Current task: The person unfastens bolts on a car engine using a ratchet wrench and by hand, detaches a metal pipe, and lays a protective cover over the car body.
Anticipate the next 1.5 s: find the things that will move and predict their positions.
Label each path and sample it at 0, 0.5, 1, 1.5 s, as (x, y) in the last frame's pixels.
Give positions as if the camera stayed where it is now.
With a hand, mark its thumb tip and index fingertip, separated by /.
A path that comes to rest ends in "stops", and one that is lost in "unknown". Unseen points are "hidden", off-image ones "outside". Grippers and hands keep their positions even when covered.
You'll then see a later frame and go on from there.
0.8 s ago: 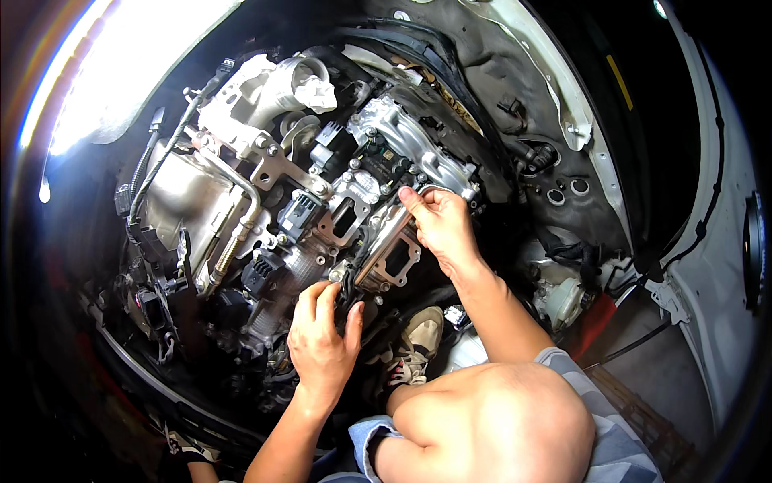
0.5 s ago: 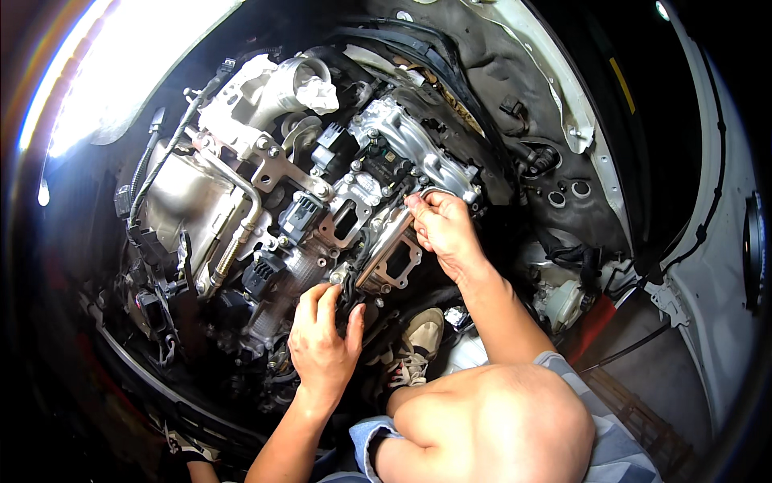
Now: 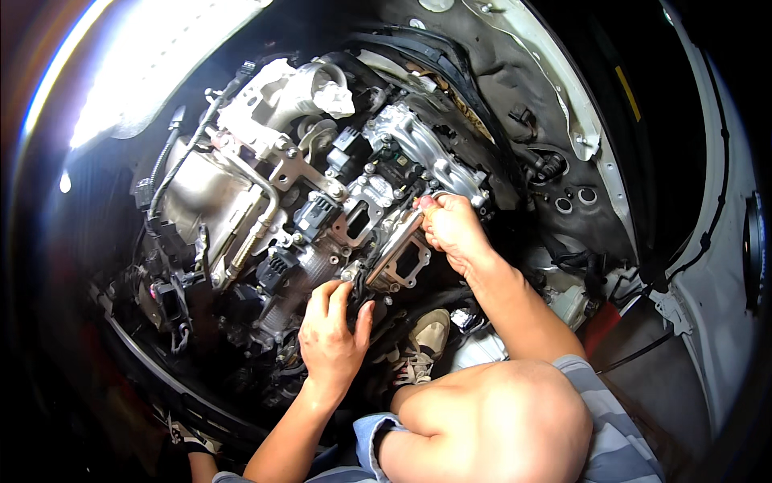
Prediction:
left hand: (365, 305)/(348, 285) (129, 414)/(113, 395) (145, 370)/(141, 373) (131, 343)/(126, 350)
right hand: (417, 198)/(410, 209) (463, 174)/(458, 189) (143, 362)/(140, 343) (145, 302)/(129, 276)

